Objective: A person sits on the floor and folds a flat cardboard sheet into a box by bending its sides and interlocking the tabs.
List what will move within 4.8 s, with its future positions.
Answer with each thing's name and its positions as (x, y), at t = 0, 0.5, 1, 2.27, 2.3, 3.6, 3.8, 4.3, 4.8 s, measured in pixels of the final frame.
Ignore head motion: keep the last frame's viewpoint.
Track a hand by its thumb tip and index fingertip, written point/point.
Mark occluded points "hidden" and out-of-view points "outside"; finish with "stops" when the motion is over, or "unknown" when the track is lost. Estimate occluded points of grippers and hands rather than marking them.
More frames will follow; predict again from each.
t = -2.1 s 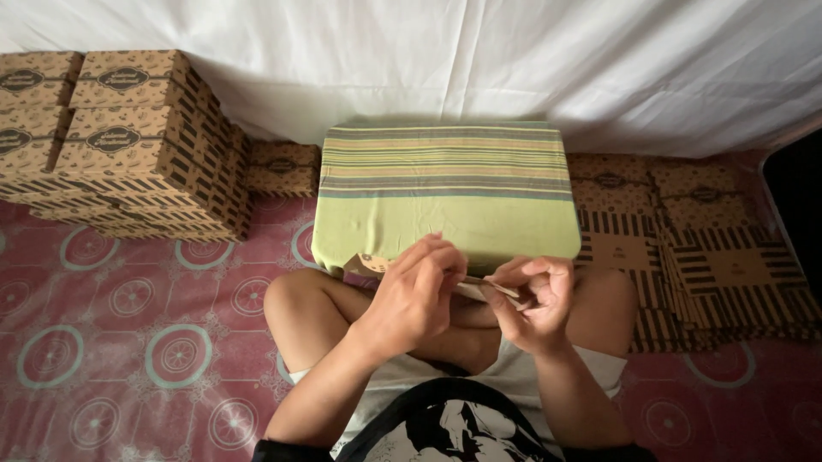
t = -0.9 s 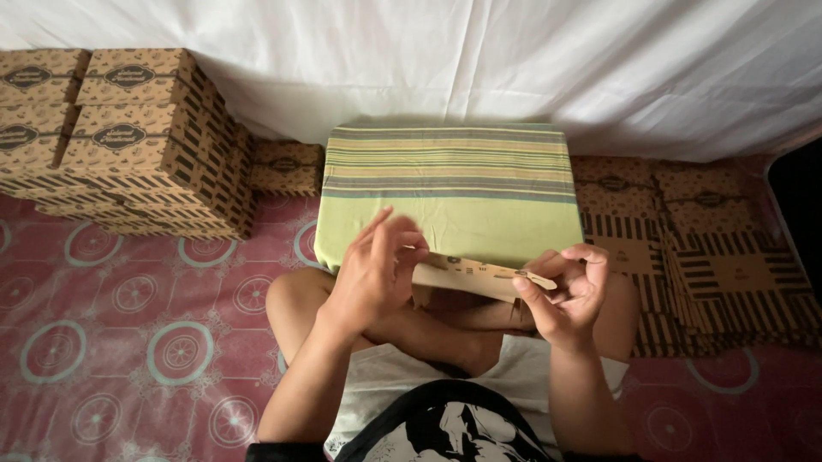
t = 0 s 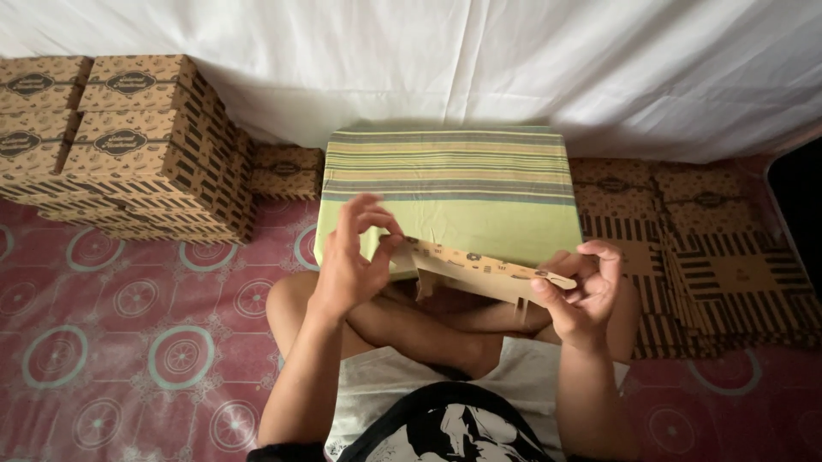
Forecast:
brown cardboard box blank: (465, 273) (474, 275) (457, 279) (452, 264) (452, 261) (446, 259) (444, 259) (449, 272) (451, 269)
left hand: (401, 236)/(380, 197) (435, 250)/(430, 241) (447, 266)/(463, 261) (431, 247)/(439, 241) (430, 247)/(438, 241) (402, 245)/(402, 239) (397, 244)/(399, 238) (446, 258)/(451, 252) (444, 254)/(449, 247)
right hand: (531, 279)/(583, 249) (546, 275)/(590, 255) (478, 261)/(475, 256) (482, 234)/(486, 238) (484, 235)/(487, 238) (509, 234)/(509, 212) (514, 237)/(523, 208) (456, 248)/(453, 245) (462, 239)/(467, 240)

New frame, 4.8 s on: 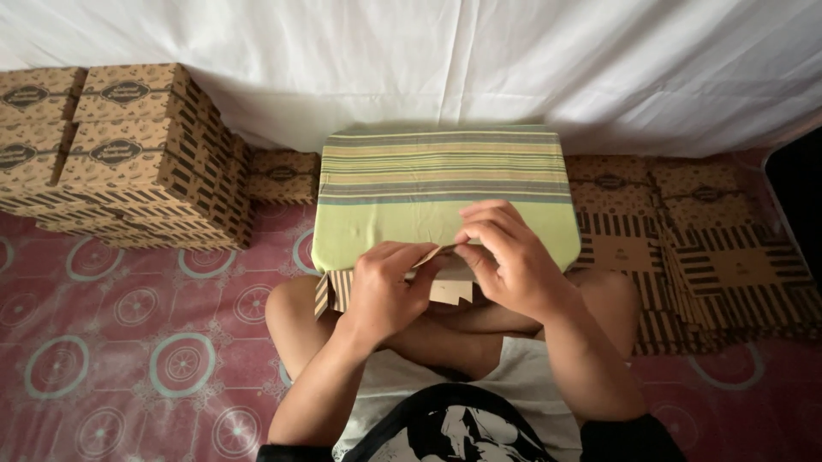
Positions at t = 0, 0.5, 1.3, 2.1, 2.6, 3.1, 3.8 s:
brown cardboard box blank: (446, 272) (444, 271) (437, 263) (433, 256) (430, 189) (427, 207) (429, 202)
left hand: (438, 258)/(442, 251) (424, 257)/(429, 253) (406, 250)/(407, 245) (386, 243)/(380, 235) (373, 131)/(352, 113) (392, 252)/(359, 227) (413, 293)/(422, 279)
right hand: (455, 242)/(459, 243) (466, 243)/(471, 244) (488, 239)/(491, 244) (505, 227)/(503, 228) (500, 240)/(507, 222) (490, 291)/(509, 264) (479, 280)/(478, 277)

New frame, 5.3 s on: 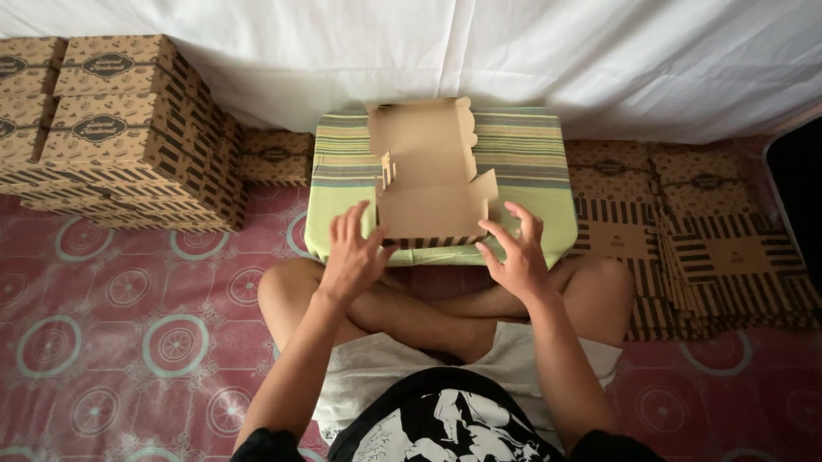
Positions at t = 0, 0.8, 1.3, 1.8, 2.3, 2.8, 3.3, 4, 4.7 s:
left hand: (397, 244)/(384, 229) (470, 242)/(468, 230) (476, 239)/(465, 239) (480, 233)/(464, 238) (477, 237)/(466, 235) (475, 239)/(468, 232) (475, 242)/(472, 228) (477, 238)/(470, 223) (469, 232)/(467, 231)
right hand: (477, 244)/(478, 224) (492, 231)/(502, 211) (486, 230)/(495, 211) (480, 231)/(491, 213) (477, 229)/(486, 216) (479, 230)/(488, 217) (479, 231)/(489, 218) (490, 228)/(488, 219) (488, 229)/(488, 214)

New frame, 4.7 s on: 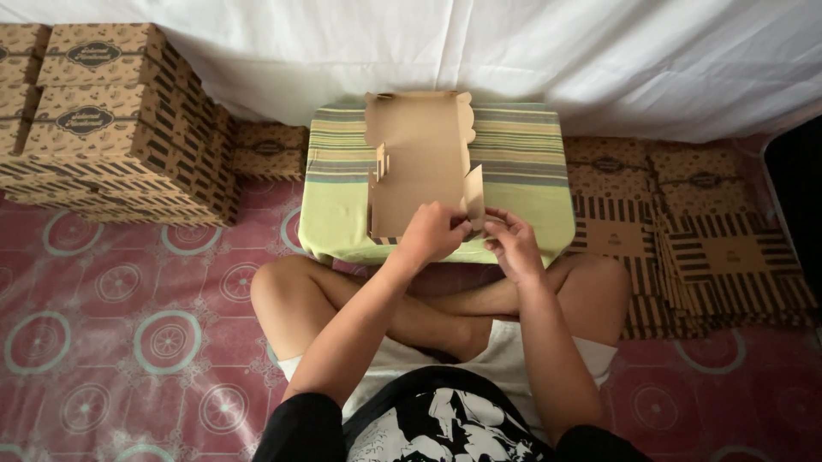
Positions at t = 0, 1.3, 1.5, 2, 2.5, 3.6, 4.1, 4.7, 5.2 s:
brown cardboard box blank: (421, 167) (422, 167) (424, 166) (436, 167) (447, 163) (455, 158) stops
left hand: (468, 228)/(466, 227) (457, 227)/(460, 225) (455, 226)/(455, 217) (410, 209)/(404, 209) (422, 227)/(403, 221) (432, 238)/(411, 227) (440, 233)/(414, 228) (442, 231)/(418, 228) (446, 231)/(425, 227)
right hand: (486, 225)/(486, 210) (471, 244)/(473, 216) (487, 237)/(468, 219) (492, 205)/(489, 206) (463, 245)/(455, 214) (452, 232)/(446, 223) stops

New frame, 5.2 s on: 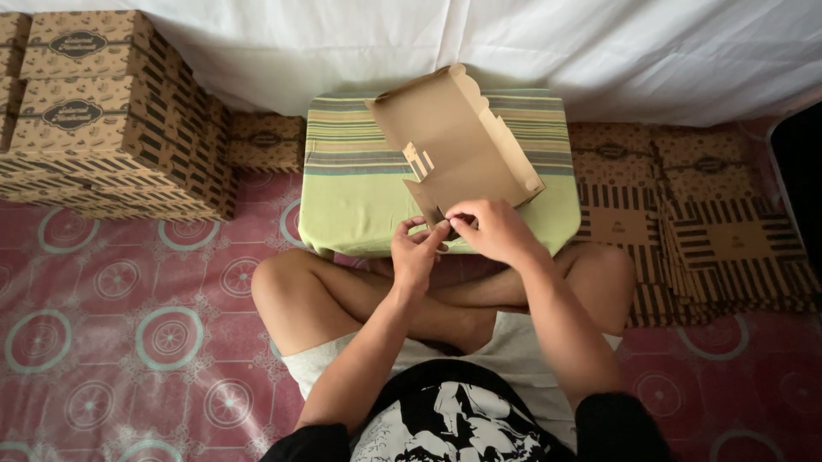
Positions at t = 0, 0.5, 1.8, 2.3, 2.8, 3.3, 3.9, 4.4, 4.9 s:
brown cardboard box blank: (455, 151) (454, 151) (455, 152) (451, 159) (443, 163) (440, 164) (443, 165) stops
left hand: (446, 224)/(424, 221) (441, 225)/(429, 221) (460, 242)/(455, 219) (429, 222)/(432, 229) (403, 214)/(407, 235) (391, 208)/(392, 232) (382, 220)/(390, 212) (403, 240)/(400, 236) (403, 238)/(403, 237)
right hand: (455, 224)/(448, 218) (457, 226)/(451, 216) (467, 218)/(475, 203) (525, 195)/(515, 186) (514, 224)/(495, 211) (501, 228)/(494, 226) (511, 225)/(498, 205) (493, 237)/(517, 214) (498, 231)/(501, 215)

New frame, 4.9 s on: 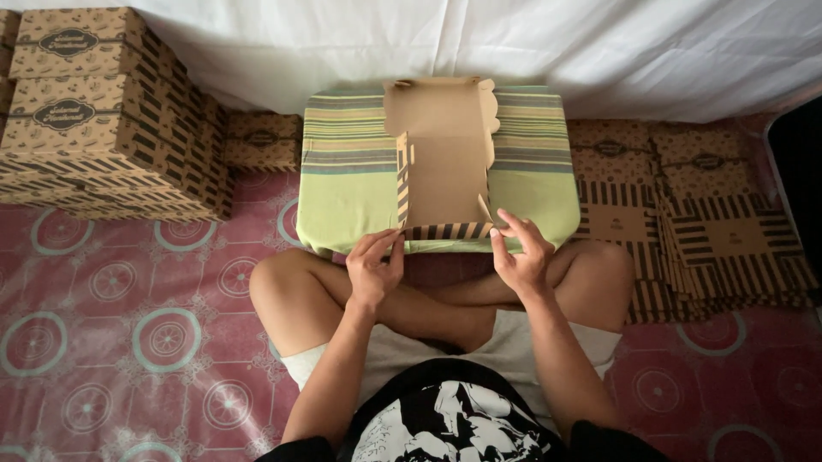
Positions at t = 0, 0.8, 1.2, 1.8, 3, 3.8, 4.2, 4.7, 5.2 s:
brown cardboard box blank: (444, 162) (441, 164) (439, 166) (440, 168) (410, 172) stops
left hand: (401, 237)/(401, 235) (406, 165)/(403, 164) (413, 177)/(403, 164) (396, 168)/(396, 163) (450, 189)/(450, 190) (449, 191)/(450, 192) (449, 192)/(450, 194) (446, 191)/(446, 194) (448, 199)/(448, 199)
right hand: (496, 229)/(499, 213) (513, 122)/(483, 146) (475, 133)/(469, 152) (475, 169)/(493, 151) (474, 197)/(487, 180) (452, 199)/(473, 185) stops

